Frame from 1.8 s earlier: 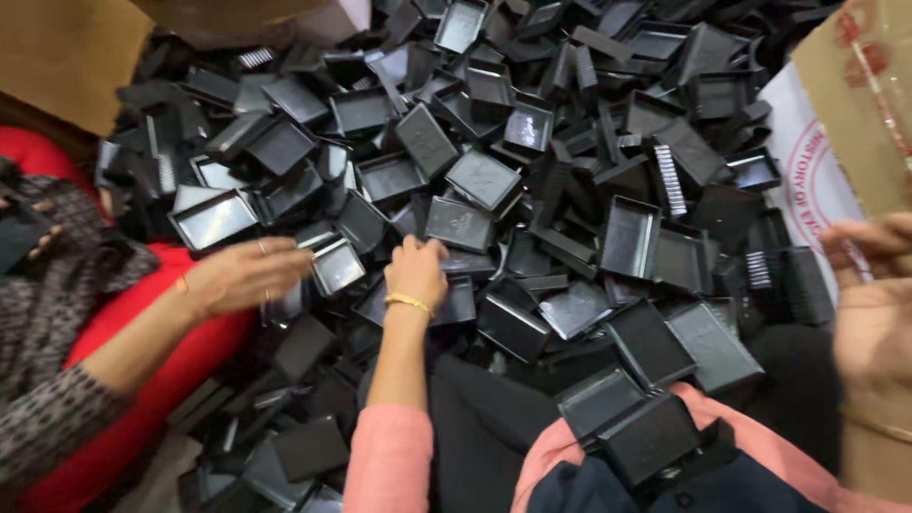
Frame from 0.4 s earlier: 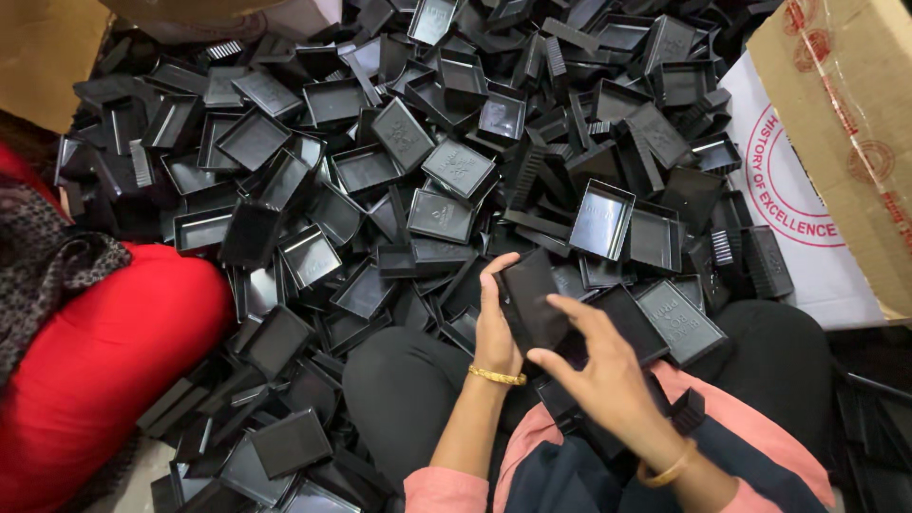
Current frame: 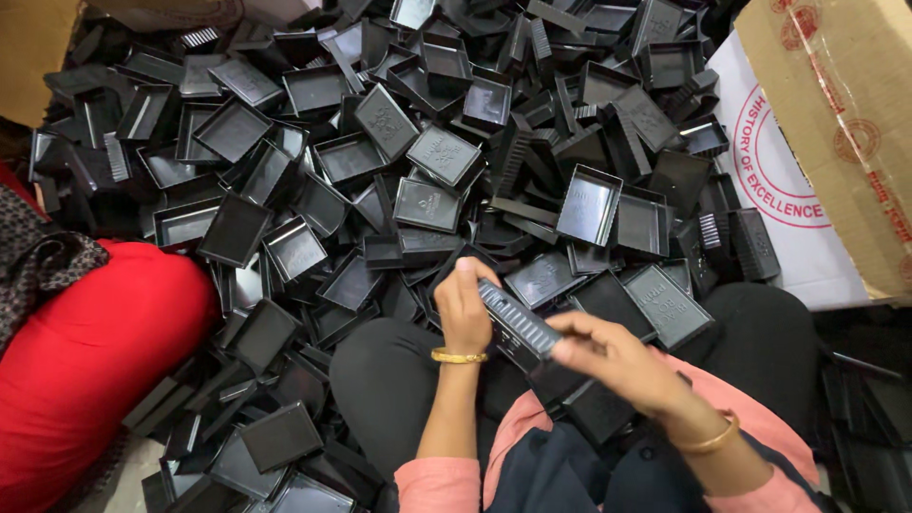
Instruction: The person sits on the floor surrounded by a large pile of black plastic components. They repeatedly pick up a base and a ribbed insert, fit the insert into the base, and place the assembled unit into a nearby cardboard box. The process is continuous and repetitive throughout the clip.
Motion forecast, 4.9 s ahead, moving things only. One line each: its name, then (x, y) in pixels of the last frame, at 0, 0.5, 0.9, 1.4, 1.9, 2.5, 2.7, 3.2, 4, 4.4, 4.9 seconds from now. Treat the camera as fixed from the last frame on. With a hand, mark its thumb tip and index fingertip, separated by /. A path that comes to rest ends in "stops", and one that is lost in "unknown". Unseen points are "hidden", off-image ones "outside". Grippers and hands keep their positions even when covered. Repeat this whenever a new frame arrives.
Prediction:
black plastic base tray: (497, 313) (824, 141) hidden hidden hidden hidden hidden hidden hidden hidden hidden
black ribbed plastic insert: (510, 313) (832, 131) hidden hidden hidden hidden hidden hidden hidden hidden hidden
black plastic base tray: hidden (472, 274) (501, 272) (536, 292) (535, 303) (546, 297) (534, 303) (540, 330) hidden hidden hidden
black embossed ribbed insert: (665, 305) (665, 305) (659, 301) (591, 295) (552, 297) (561, 290) (550, 294) (548, 319) hidden hidden hidden
black ribbed plastic insert: hidden hidden hidden hidden hidden hidden hidden hidden hidden (550, 276) (559, 299)
black plastic base tray: hidden hidden hidden (655, 281) (655, 281) (655, 281) (655, 281) (655, 281) (648, 282) (654, 257) (588, 287)
glossy black plastic tray: (589, 205) (589, 205) (589, 205) (589, 205) (589, 205) (589, 205) (589, 205) (589, 205) (584, 228) (593, 226) (593, 226)
left hand: (459, 262)/(492, 282) (451, 244)/(451, 240) (493, 248)/(482, 234) (489, 253)/(532, 233) (502, 260)/(538, 244) (512, 264)/(539, 242) (497, 261)/(531, 241) (514, 261)/(509, 285) (567, 259)/(564, 242) (514, 253)/(542, 240) (532, 255)/(569, 246)
right hand: (545, 356)/(535, 324) (808, 234)/(792, 229) (651, 347)/(660, 283) (588, 352)/(610, 286) (545, 354)/(567, 289) (558, 339)/(569, 280) (554, 345)/(559, 285) (574, 349)/(553, 321) (683, 306)/(674, 278) (674, 295)/(679, 275) (570, 320)/(611, 255)

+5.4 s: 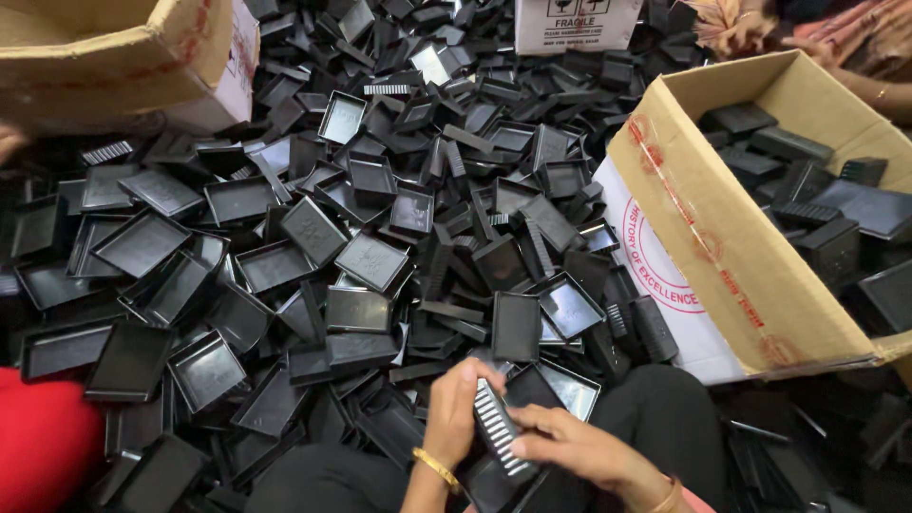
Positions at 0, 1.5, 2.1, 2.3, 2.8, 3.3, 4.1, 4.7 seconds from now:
black ribbed plastic insert: hidden hidden hidden hidden (398, 353) (466, 440) (467, 428) hidden
black plastic base tray: hidden (481, 366) (481, 366) (481, 366) (492, 371) (492, 408) (471, 437) hidden
glossy black ribbed insert: (567, 392) (567, 392) (538, 418) (530, 430) stops
left hand: (463, 366)/(489, 377) (402, 393)/(404, 389) (366, 364)/(363, 344) (366, 352)/(365, 322) (410, 370)/(386, 359) (437, 395)/(467, 378) (407, 394)/(425, 401) (321, 362)/(302, 347)
right hand: (506, 450)/(493, 408) (616, 411)/(595, 399) (580, 420)/(565, 407) (509, 386)/(500, 367) (526, 372)/(521, 353) (492, 451)/(506, 370) (497, 463)/(492, 431) (700, 290)/(671, 289)

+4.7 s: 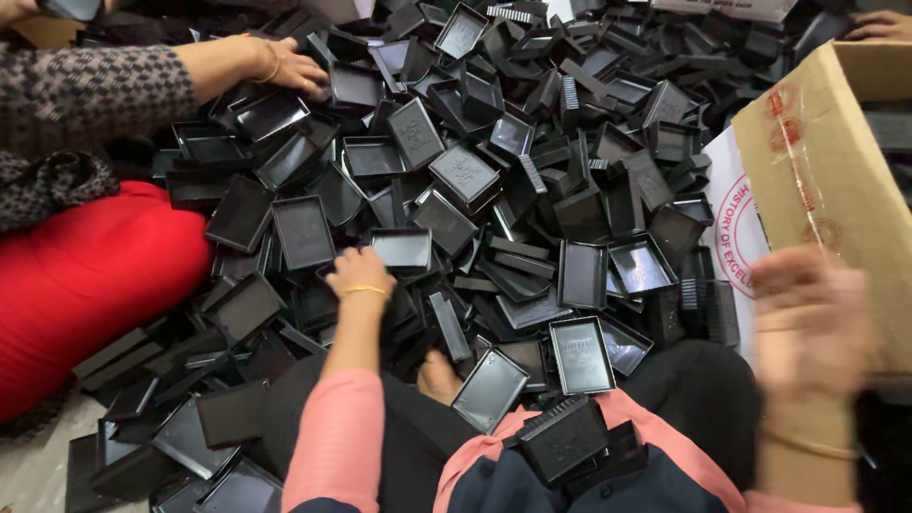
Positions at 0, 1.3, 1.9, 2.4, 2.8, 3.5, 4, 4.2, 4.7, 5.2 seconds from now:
black plastic base tray: (400, 249) (472, 332) (488, 345) (487, 358) hidden hidden hidden hidden hidden hidden
black ribbed plastic insert: (533, 308) (533, 308) (533, 308) (533, 308) (533, 304) (492, 314) (490, 329) (494, 336) (491, 342) hidden
glossy black plastic tray: (581, 274) (589, 284) (574, 274) (574, 274) (574, 274) (578, 282) (522, 324) (506, 333) (489, 354) hidden
black plastic base tray: hidden hidden hidden hidden hidden hidden hidden hidden (478, 308) (498, 316)
left hand: (384, 261)/(370, 243) (430, 289)/(466, 278) (465, 296)/(496, 296) (438, 293)/(459, 317) (549, 323)/(535, 281) (476, 306)/(486, 276) (459, 290)/(483, 292) (467, 294)/(492, 289) (441, 290)/(459, 310) (511, 305)/(499, 310)
right hand: (801, 273)/(767, 267) (567, 306)/(632, 270) (506, 364)/(505, 331) (510, 386)/(523, 358) (892, 262)/(850, 242) (574, 301)/(603, 252) (513, 368)/(532, 324) (499, 375)/(518, 330) (510, 385)/(526, 361) (654, 298)/(649, 285)

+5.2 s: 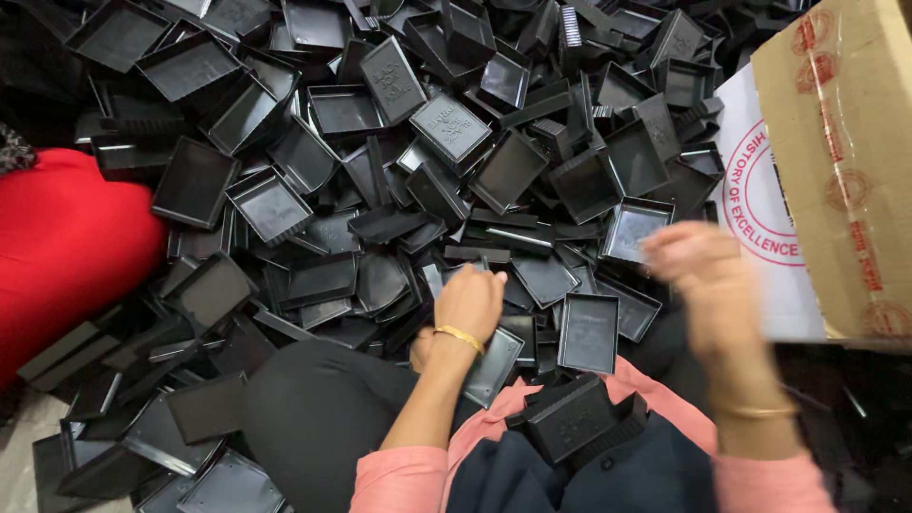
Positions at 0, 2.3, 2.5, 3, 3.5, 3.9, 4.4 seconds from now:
black plastic base tray: (492, 285) (852, 145) hidden hidden hidden hidden hidden
glossy black ribbed insert: (589, 333) (858, 135) hidden hidden hidden hidden hidden
black plastic base tray: (490, 365) (490, 365) (508, 353) (492, 285) (516, 310) (510, 315) (519, 339)
black ribbed plastic insert: (543, 278) (543, 278) (543, 278) (569, 255) (546, 278) (520, 301) (514, 320)
left hand: (505, 273)/(492, 278) (526, 306)/(519, 278) (509, 300)/(509, 294) (488, 288)/(478, 236) (502, 272)/(518, 258) (475, 270)/(506, 258) (461, 267)/(482, 293)
right hand: (667, 263)/(661, 248) (853, 228)/(819, 206) (667, 247)/(657, 245) (613, 278)/(610, 268) (535, 322)/(565, 270) (521, 352)/(537, 301) (531, 360)/(545, 337)

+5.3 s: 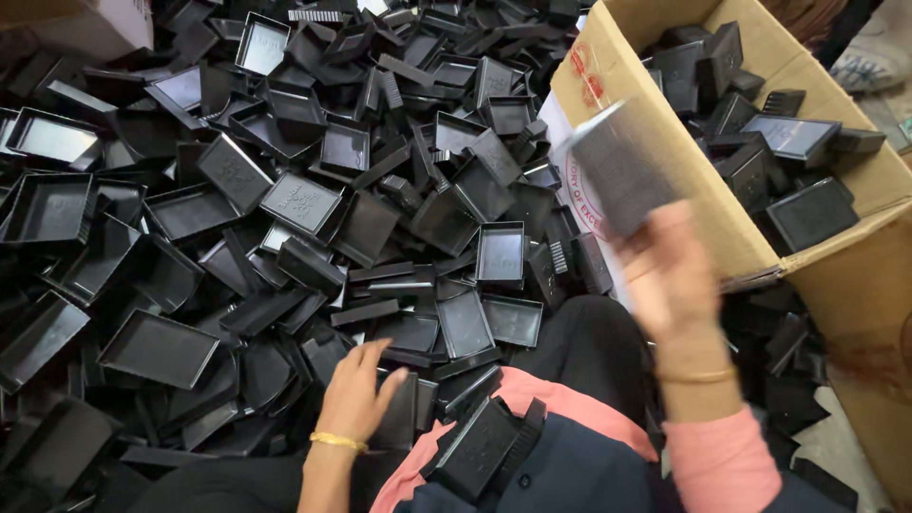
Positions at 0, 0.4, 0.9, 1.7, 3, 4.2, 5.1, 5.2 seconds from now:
black plastic base tray: (398, 409) (411, 400) (402, 357) (393, 366) hidden hidden hidden hidden
black embossed ribbed insert: (477, 447) (465, 454) (454, 343) (403, 356) hidden hidden hidden hidden
black plastic base tray: hidden hidden hidden hidden (419, 380) (405, 358) (463, 273) (621, 144)
black ribbed plastic insert: hidden hidden hidden (424, 314) (423, 316) (417, 351) (465, 266) (618, 136)
left hand: (402, 377)/(390, 342) (385, 369)/(388, 348) (385, 343)/(386, 308) (343, 333)/(389, 315) (398, 338)/(391, 330) (364, 329)/(396, 313) (394, 331)/(400, 341) (431, 353)/(423, 357)
right hand: (664, 223)/(634, 203) (511, 490)/(446, 429) (458, 389)/(468, 324) (408, 398)/(416, 341) (453, 326)/(437, 309) (413, 384)/(425, 323) (511, 284)/(509, 284) (626, 217)/(608, 216)

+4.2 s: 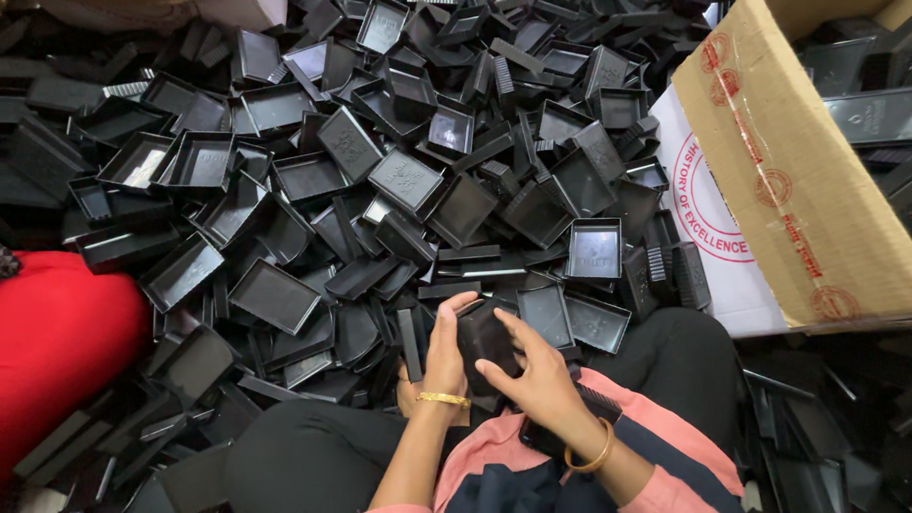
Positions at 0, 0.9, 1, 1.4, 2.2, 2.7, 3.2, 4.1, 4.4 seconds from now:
black plastic base tray: (477, 342) (550, 268) (756, 151) hidden hidden hidden hidden hidden hidden
black ribbed plastic insert: (490, 338) (554, 262) (760, 142) hidden hidden hidden hidden hidden hidden
black plastic base tray: hidden (493, 319) (493, 319) (507, 338) (465, 338) (471, 341) (462, 344) (468, 365) (732, 175)
black embossed ribbed insert: (570, 423) (570, 423) (570, 423) (564, 431) (495, 341) (486, 335) (475, 341) (475, 358) (741, 168)
left hand: (442, 308)/(473, 297) (472, 314)/(474, 325) (503, 342)/(494, 344) (498, 345)/(505, 335) (467, 317)/(469, 288) (441, 309)/(476, 292) (413, 312)/(441, 290) (449, 308)/(436, 327) (483, 336)/(476, 327)
right hand: (483, 369)/(501, 311) (600, 287)/(596, 286) (748, 232)/(725, 228) (591, 439)/(542, 398) (502, 368)/(511, 322) (491, 368)/(499, 312) (477, 382)/(489, 325) (489, 380)/(495, 361) (691, 262)/(691, 254)

